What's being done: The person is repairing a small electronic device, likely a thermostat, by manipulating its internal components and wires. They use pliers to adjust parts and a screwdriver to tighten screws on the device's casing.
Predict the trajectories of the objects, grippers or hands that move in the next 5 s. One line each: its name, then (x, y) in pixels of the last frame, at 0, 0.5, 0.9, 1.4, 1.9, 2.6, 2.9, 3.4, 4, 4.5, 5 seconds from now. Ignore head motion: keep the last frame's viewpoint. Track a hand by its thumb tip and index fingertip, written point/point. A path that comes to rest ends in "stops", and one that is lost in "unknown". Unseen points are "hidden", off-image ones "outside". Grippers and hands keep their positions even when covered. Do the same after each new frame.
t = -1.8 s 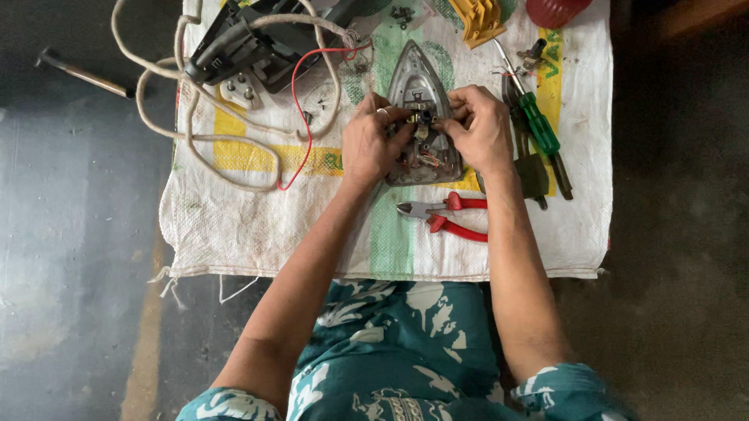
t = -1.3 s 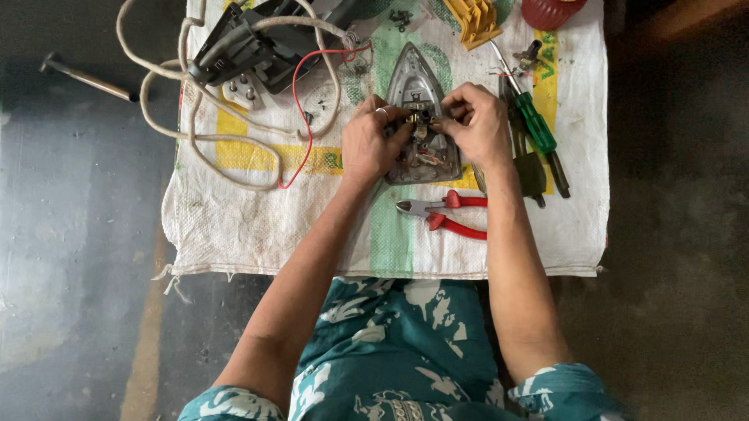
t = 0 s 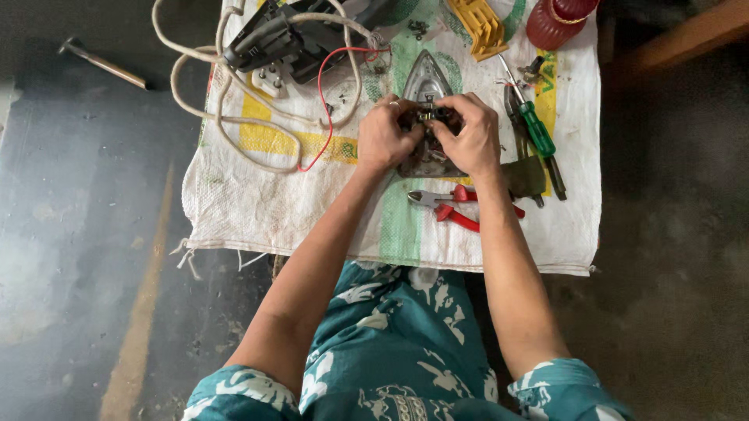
small thermostat with red wire: (428, 116) (469, 113) (477, 111) (450, 114) (442, 114) (469, 106) (472, 105) (464, 118) (461, 116) stops
left hand: (418, 127)/(417, 108) (401, 118)/(409, 105) (402, 120)/(409, 107) (404, 121)/(411, 107) (405, 118)/(404, 98) (416, 132)/(403, 125) (423, 129)/(415, 116) (419, 135)/(415, 113) stops
right hand: (431, 121)/(438, 101) (476, 100)/(477, 91) (493, 103)/(486, 94) (456, 114)/(459, 99) (448, 109)/(459, 98) (474, 107)/(474, 88) (477, 104)/(477, 91) (466, 105)/(464, 100) (463, 103)/(464, 92) (467, 98)/(464, 92) (459, 100)/(461, 92)

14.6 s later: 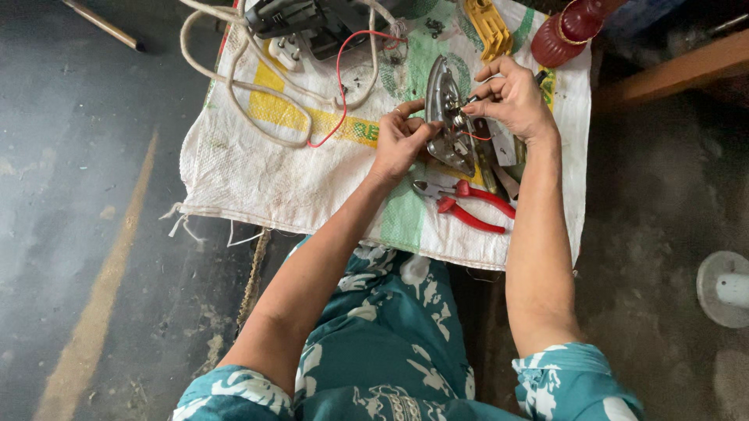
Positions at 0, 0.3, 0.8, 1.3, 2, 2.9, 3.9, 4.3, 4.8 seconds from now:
small thermostat with red wire: (461, 112) (462, 111) (474, 105) (468, 106) (467, 105) (468, 108) (461, 112) (458, 114) (452, 119)

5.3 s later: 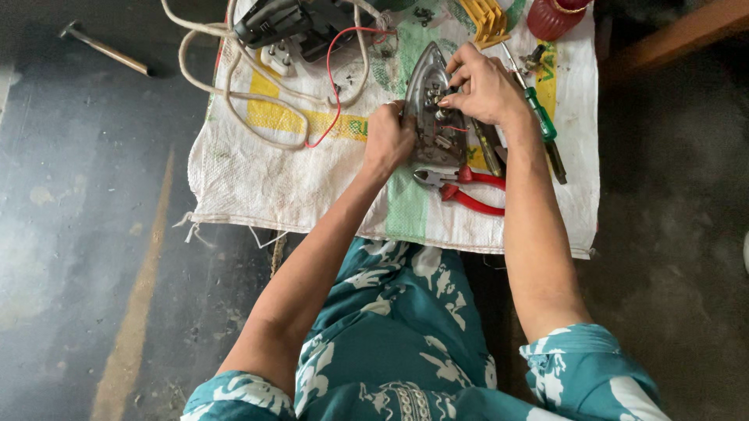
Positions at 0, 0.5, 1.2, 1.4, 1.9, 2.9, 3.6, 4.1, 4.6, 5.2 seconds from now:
left hand: (408, 114)/(409, 109) (421, 117)/(420, 94) (424, 112)/(429, 99) (422, 114)/(428, 99) (426, 116)/(431, 100) (423, 116)/(428, 102) (423, 120)/(423, 100) (427, 117)/(428, 99) (435, 114)/(433, 98) (427, 117)/(428, 100)
right hand: (441, 106)/(455, 69) (442, 105)/(449, 71) (439, 108)/(449, 71) (437, 111)/(453, 75) (456, 109)/(462, 77) (448, 111)/(461, 77) (449, 113)/(464, 76) stops

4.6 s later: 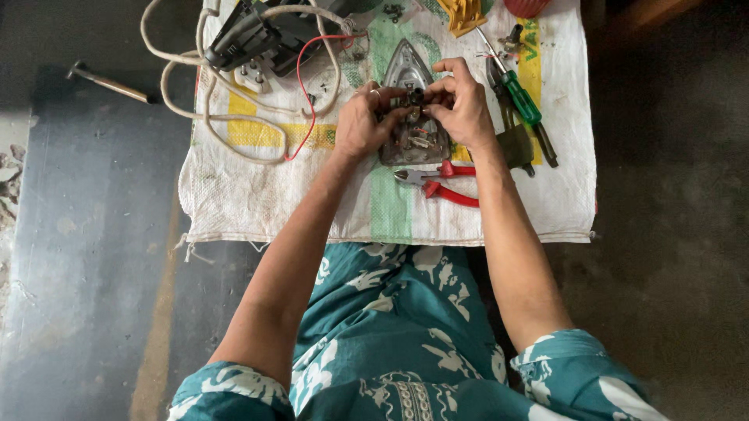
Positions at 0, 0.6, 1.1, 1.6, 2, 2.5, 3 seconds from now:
left hand: (405, 112)/(401, 96) (399, 115)/(398, 98) (400, 114)/(397, 99) (402, 112)/(398, 99) (411, 114)/(400, 100) (414, 109)/(417, 88) (412, 109)/(415, 88)
right hand: (428, 107)/(437, 69) (426, 106)/(436, 68) (425, 108)/(435, 69) (425, 108)/(436, 68) (426, 109)/(437, 70) (426, 109)/(436, 69) (422, 131)/(443, 92)

